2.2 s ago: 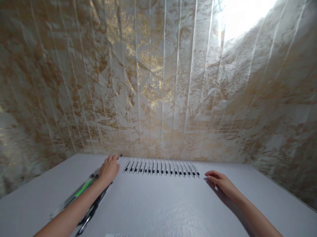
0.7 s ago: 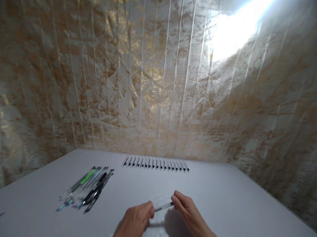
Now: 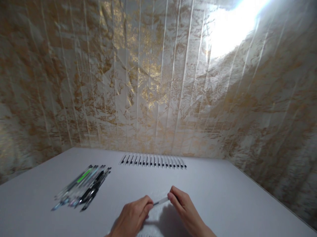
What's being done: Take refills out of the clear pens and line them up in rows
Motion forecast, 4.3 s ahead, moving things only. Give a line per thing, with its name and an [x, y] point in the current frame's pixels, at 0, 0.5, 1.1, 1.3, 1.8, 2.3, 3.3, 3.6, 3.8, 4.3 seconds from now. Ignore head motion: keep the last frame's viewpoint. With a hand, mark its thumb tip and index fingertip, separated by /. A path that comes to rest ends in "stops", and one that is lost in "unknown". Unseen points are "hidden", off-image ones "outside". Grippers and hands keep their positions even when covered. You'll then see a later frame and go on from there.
clear pen barrel: [158, 202] [156, 204] [157, 200] [155, 195] [154, 200] [151, 180] [187, 157] [186, 161] stops
black ink refill: hidden hidden hidden hidden hidden [178, 187] [190, 167] [189, 164] [187, 166] [186, 166]
left hand: [149, 206]/[151, 209] [148, 208]/[152, 204] [148, 206]/[150, 211] [147, 200]/[150, 209] [150, 204]/[152, 200] [146, 184]/[142, 190] [166, 191]/[168, 189] [162, 194]/[167, 191] stops
right hand: [167, 193]/[175, 204] [167, 193]/[174, 204] [169, 191]/[173, 201] [172, 187]/[172, 191] [168, 192]/[164, 195] [185, 173]/[185, 180] [186, 161]/[188, 163] [189, 161]/[189, 163] [190, 164]/[190, 166] [187, 161]/[189, 166]

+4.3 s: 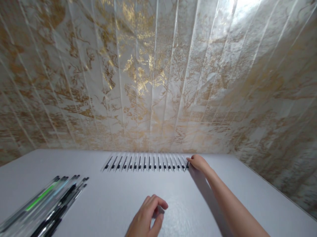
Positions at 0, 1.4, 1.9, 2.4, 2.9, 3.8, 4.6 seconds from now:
left hand: [160, 215]/[166, 214] [160, 216]/[167, 214] [161, 217]/[166, 213] [155, 196]/[152, 184] [156, 197]/[153, 183] [159, 199]/[159, 189] [158, 200]/[159, 190]
right hand: [188, 159]/[191, 165] [191, 170]/[189, 163] [192, 170]/[188, 161] [185, 171]/[179, 163] [156, 208]/[147, 202] [192, 163]/[189, 160] [196, 165]/[198, 169]

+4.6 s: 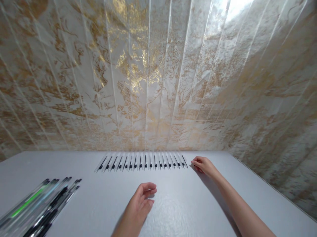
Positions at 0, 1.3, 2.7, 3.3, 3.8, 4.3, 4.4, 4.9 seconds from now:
left hand: [153, 198]/[154, 189] [153, 200]/[154, 190] [153, 200]/[155, 190] [154, 202]/[157, 192] outside unknown
right hand: [191, 162]/[194, 166] [194, 168]/[193, 169] [191, 165]/[187, 164] [192, 160]/[188, 159] [198, 170]/[194, 168] [173, 205]/[169, 198] [174, 204]/[170, 198] [173, 206]/[169, 201]

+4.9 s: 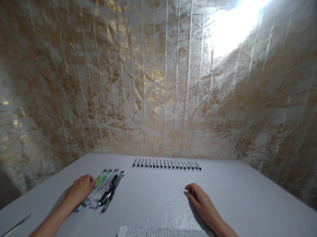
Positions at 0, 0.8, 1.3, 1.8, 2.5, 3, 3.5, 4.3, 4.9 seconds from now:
clear pen barrel: [89, 186] [160, 198] [159, 200] [162, 199] [162, 197] [160, 197] [160, 195] [143, 175] [140, 183]
black ink refill: hidden hidden hidden hidden hidden hidden hidden [160, 175] [160, 195]
left hand: [95, 179]/[92, 183] [157, 200]/[157, 203] [156, 205]/[156, 207] [155, 204]/[157, 205] [154, 200]/[155, 208] [154, 202]/[156, 201] [152, 200]/[154, 198] [144, 178]/[147, 179] [137, 182]/[137, 182]
right hand: [189, 194]/[186, 192] [169, 183]/[176, 197] [169, 186]/[175, 198] [170, 187]/[178, 199] [172, 185]/[179, 196] [172, 186]/[178, 196] [171, 185]/[176, 195] [168, 175]/[168, 176] [165, 180]/[165, 179]

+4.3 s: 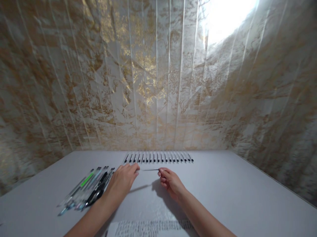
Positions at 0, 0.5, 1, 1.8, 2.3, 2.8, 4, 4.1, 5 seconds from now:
clear pen barrel: [134, 170] [131, 179] [117, 175] [122, 178] [120, 173] [118, 172] [119, 171] stops
black ink refill: [151, 170] [152, 190] [122, 187] [122, 187] [122, 187] [118, 177] [119, 174] stops
left hand: [136, 173]/[138, 174] [128, 178]/[128, 178] [122, 184]/[113, 184] [124, 176]/[129, 165] [123, 193]/[121, 178] [114, 184]/[119, 179] [116, 179]/[120, 174] stops
right hand: [161, 168]/[161, 170] [157, 174]/[158, 172] [130, 174]/[130, 166] [124, 181]/[120, 173] [134, 179]/[131, 171] [131, 181]/[127, 175] [125, 174]/[123, 168] stops

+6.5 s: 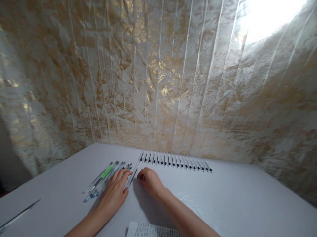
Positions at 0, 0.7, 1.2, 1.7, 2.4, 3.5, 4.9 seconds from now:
left hand: [123, 187]/[133, 175] [125, 185]/[132, 177] [126, 184]/[132, 177] [125, 184]/[132, 178] [125, 184]/[131, 178] [127, 180]/[133, 174] unknown
right hand: [143, 181]/[136, 180] [142, 178]/[135, 177] [140, 179]/[135, 177] [140, 180]/[137, 179] [140, 177]/[135, 177] [142, 173]/[140, 169] [192, 199]/[186, 197]

